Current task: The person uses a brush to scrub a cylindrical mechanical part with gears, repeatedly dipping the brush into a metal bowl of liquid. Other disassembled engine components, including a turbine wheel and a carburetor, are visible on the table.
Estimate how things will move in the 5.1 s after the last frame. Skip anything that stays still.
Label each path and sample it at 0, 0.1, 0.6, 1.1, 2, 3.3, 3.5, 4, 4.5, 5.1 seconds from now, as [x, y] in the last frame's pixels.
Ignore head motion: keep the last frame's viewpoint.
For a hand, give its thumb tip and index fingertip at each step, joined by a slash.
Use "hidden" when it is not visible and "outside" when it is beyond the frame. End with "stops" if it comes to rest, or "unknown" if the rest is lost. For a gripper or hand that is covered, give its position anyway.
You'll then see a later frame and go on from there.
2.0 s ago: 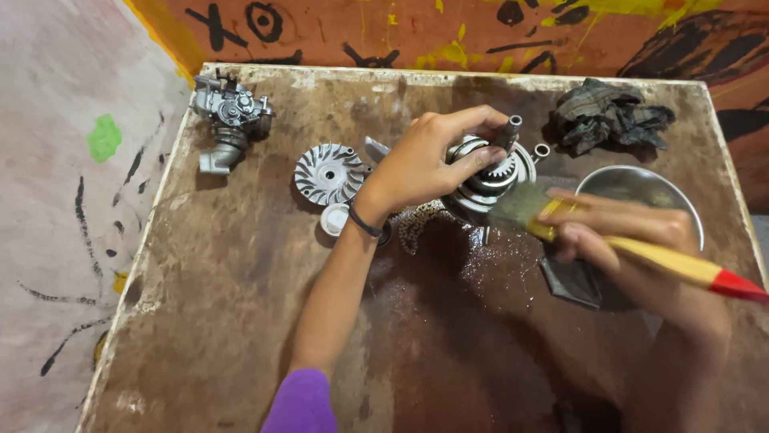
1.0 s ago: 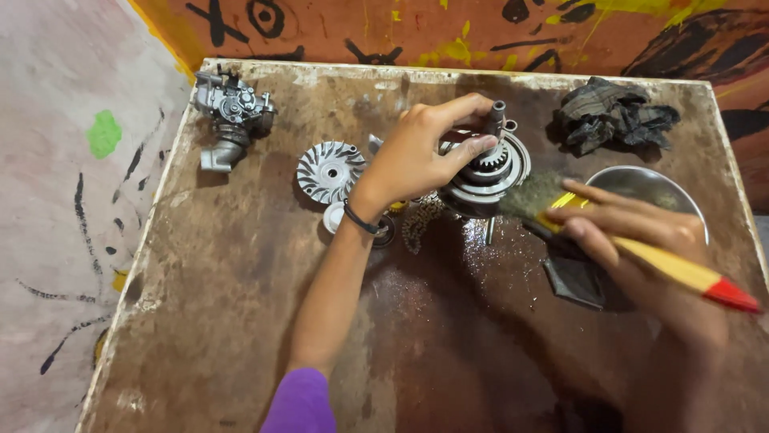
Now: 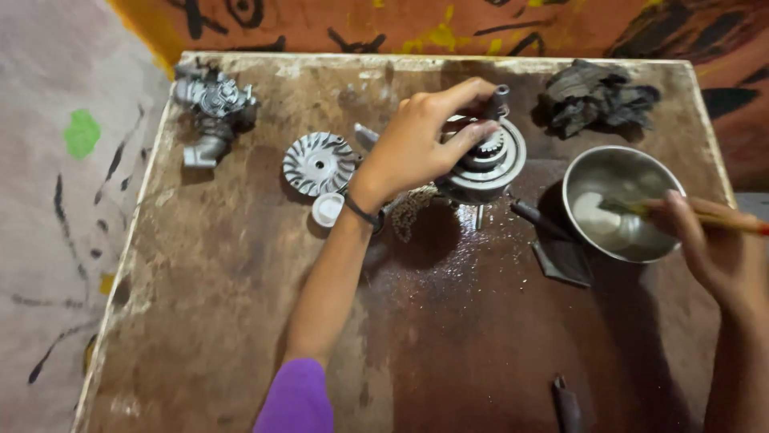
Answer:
paintbrush with red-tipped yellow handle: [679, 216] [661, 208] [690, 174] [672, 223] [626, 191] [548, 207] [576, 195] [540, 212] [587, 181] [592, 211]
cylindrical metal crankshaft with gear: [483, 156] [479, 159] [472, 167] [473, 159] [481, 166] [483, 165] [482, 166] [488, 172] [486, 161] [480, 155]
left hand: [492, 130]/[492, 95] [487, 132]/[489, 99] [487, 136]/[488, 99] [486, 127]/[485, 90] [500, 126]/[506, 100] [489, 181]/[496, 109] [497, 186]/[495, 107] [501, 207]/[514, 106] [489, 195]/[491, 98] [478, 193]/[492, 94]
right hand: [667, 202]/[654, 204] [634, 198]/[628, 206] [734, 161]/[721, 175] [657, 203]/[648, 197] [584, 170]/[575, 155] [532, 177]/[526, 168] [527, 183]/[521, 168] [528, 199]/[517, 178] [539, 191]/[533, 168] [545, 177]/[539, 178]

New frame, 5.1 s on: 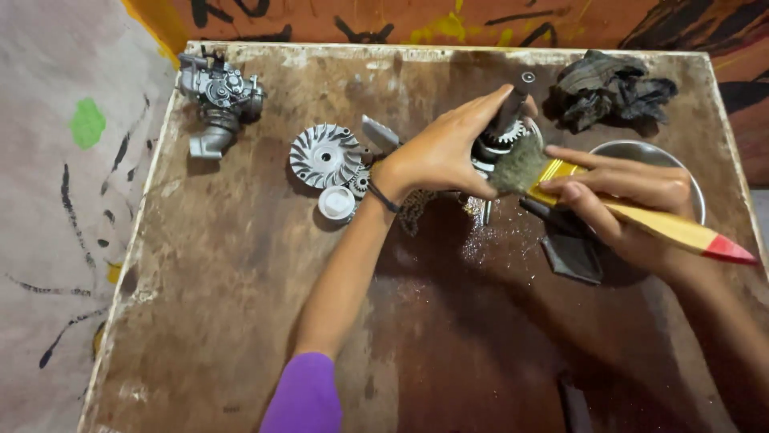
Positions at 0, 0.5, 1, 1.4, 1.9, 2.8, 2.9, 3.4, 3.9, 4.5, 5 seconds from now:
paintbrush with red-tipped yellow handle: [619, 210] [600, 230] [611, 213] [630, 190] [625, 204] [642, 216] [644, 187] [640, 221] [658, 189] [649, 191] [662, 192]
cylindrical metal crankshaft with gear: [500, 149] [489, 154] [489, 159] [482, 168] [480, 182] [488, 176] [485, 173] [482, 171] [479, 161] [472, 180] [488, 177]
left hand: [496, 188]/[515, 85] [593, 54]/[560, 98] [548, 44]/[538, 85] [565, 44]/[522, 112] [597, 70]/[570, 110] [604, 86]/[593, 121] [601, 93]/[602, 117] [590, 92]/[552, 118] [562, 61]/[541, 85] [561, 90]/[558, 116] [554, 85]/[572, 115]
right hand: [570, 174]/[563, 175] [559, 196]/[545, 195] [555, 188]/[544, 189] [574, 170]/[561, 171] [567, 192]/[560, 190] [594, 179]/[578, 177] [588, 175]/[573, 173] [577, 189]/[564, 182] [588, 179]/[572, 168] [591, 180]/[575, 171] [595, 177]/[580, 178]

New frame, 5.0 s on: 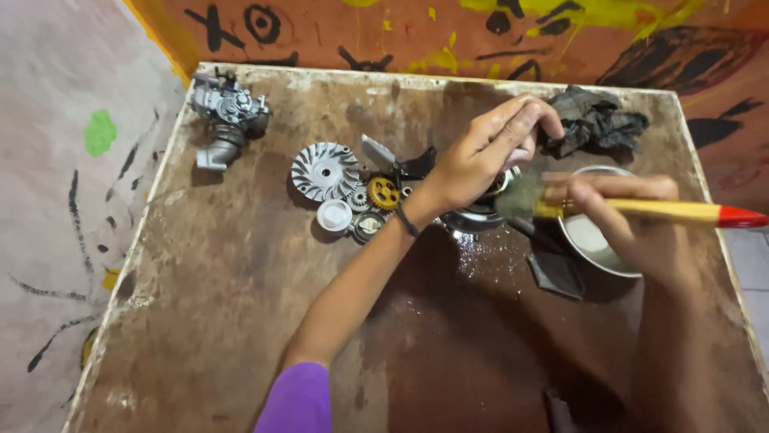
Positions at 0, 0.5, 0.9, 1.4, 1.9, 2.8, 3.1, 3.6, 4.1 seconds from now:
paintbrush with red-tipped yellow handle: [625, 208] [617, 229] [607, 224] [598, 233] [599, 222] [598, 221] [593, 221] [602, 218] [585, 243]
left hand: [530, 116]/[546, 141] [523, 129]/[541, 138] [521, 139]/[543, 129] [521, 128]/[539, 135] [516, 126]/[538, 136] [513, 123]/[528, 145] [512, 124]/[526, 135] [514, 120]/[532, 127] [517, 126]/[536, 135]
right hand: [568, 194]/[556, 196] [567, 198]/[550, 199] [564, 201]/[550, 190] [561, 211]/[543, 209] [564, 199]/[548, 192] [565, 200]/[546, 196] [565, 199]/[546, 194] [559, 207]/[538, 208] [552, 223]/[533, 215]

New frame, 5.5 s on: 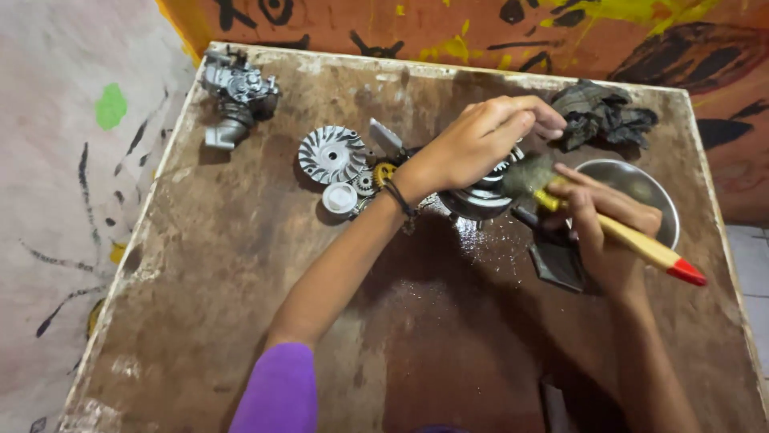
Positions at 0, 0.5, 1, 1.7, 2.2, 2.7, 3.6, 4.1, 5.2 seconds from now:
paintbrush with red-tipped yellow handle: [596, 220] [602, 220] [563, 250] [589, 229] [569, 247] [592, 228] [593, 222] [571, 226] [586, 229]
cylindrical metal crankshaft with gear: [481, 178] [479, 180] [480, 171] [484, 173] [481, 177] [475, 184] [477, 187] [469, 169] [459, 181]
left hand: [532, 113]/[558, 123] [532, 116]/[561, 122] [551, 62]/[567, 77] [557, 67]/[568, 93] [552, 69]/[550, 121] [568, 105]/[562, 139] [559, 76]/[552, 132] [543, 71]/[535, 89] [522, 84]/[513, 128]
right hand: [566, 205]/[549, 200] [564, 199]/[548, 195] [539, 217]/[528, 210] [553, 204]/[544, 193] [544, 221]/[535, 209] [544, 216]/[533, 208] [552, 212]/[540, 203] [539, 211]/[528, 198] [547, 210]/[537, 200]

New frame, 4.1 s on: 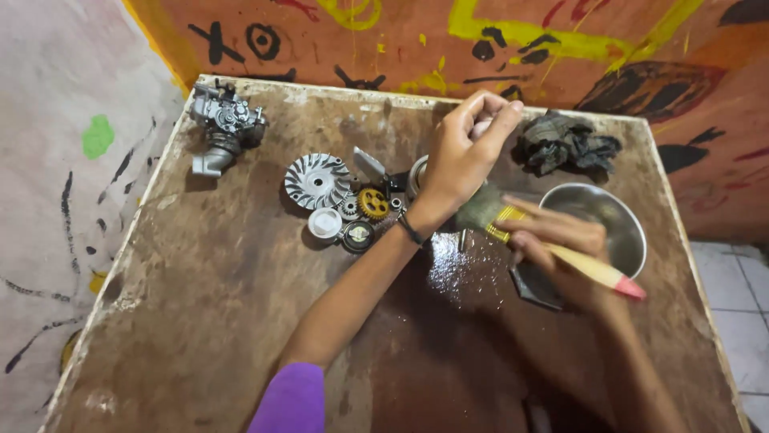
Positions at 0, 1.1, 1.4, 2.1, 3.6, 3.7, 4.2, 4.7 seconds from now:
paintbrush with red-tipped yellow handle: [547, 247] [561, 249] [555, 253] [545, 267] [535, 282] [540, 268] [541, 269] [536, 260]
cylindrical metal crankshaft with gear: [451, 192] [441, 204] [438, 202] [442, 210] [448, 205] [446, 205] [458, 197] [446, 202]
left hand: [515, 105]/[509, 120] [497, 116]/[490, 155] [488, 110]/[489, 150] [503, 134]/[500, 174] [527, 142]/[520, 135] [521, 128]/[518, 143] [521, 122]/[513, 156] [506, 118]/[499, 155]
right hand: [517, 233]/[506, 220] [525, 231]/[515, 222] [521, 240]/[509, 234] [515, 237]/[505, 227] [505, 248]/[499, 240] [510, 240]/[504, 234] [518, 235]/[507, 228] [511, 235]/[501, 226]

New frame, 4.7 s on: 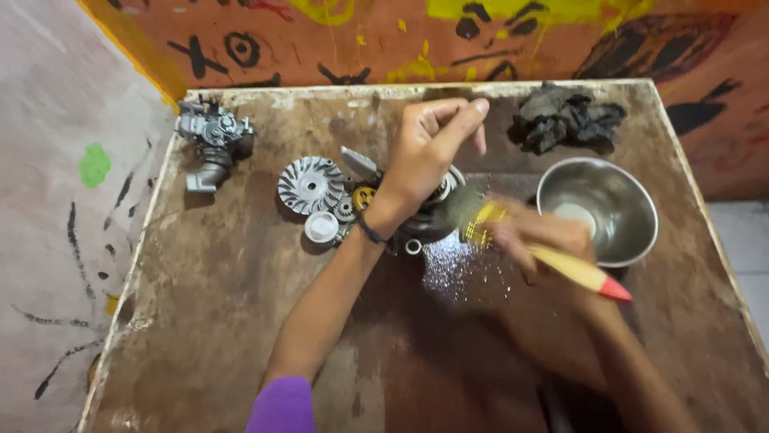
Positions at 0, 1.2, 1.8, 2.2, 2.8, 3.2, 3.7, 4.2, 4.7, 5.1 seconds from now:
paintbrush with red-tipped yellow handle: [531, 250] [526, 268] [526, 274] [529, 270] [531, 258] [542, 238] [542, 216] [534, 259] [529, 239] [530, 228]
cylindrical metal crankshaft with gear: [430, 200] [423, 211] [426, 214] [426, 216] [426, 206] [427, 209] [422, 210] [425, 215] [414, 212] [408, 214]
left hand: [482, 107]/[480, 146] [480, 129]/[476, 172] [485, 125]/[479, 171] [490, 152]/[487, 186] [491, 122]/[487, 163] [485, 150]/[493, 165] [474, 121]/[474, 155] [481, 144]/[485, 168] [457, 127]/[464, 165] [461, 126]/[465, 164]
right hand: [503, 227]/[493, 218] [497, 233]/[485, 230] [500, 219]/[488, 217] [506, 232]/[494, 231] [493, 239]/[481, 232] [512, 227]/[498, 225] [510, 203]/[495, 204] [506, 226]/[492, 220] [493, 225]/[480, 224] [496, 209]/[478, 209]

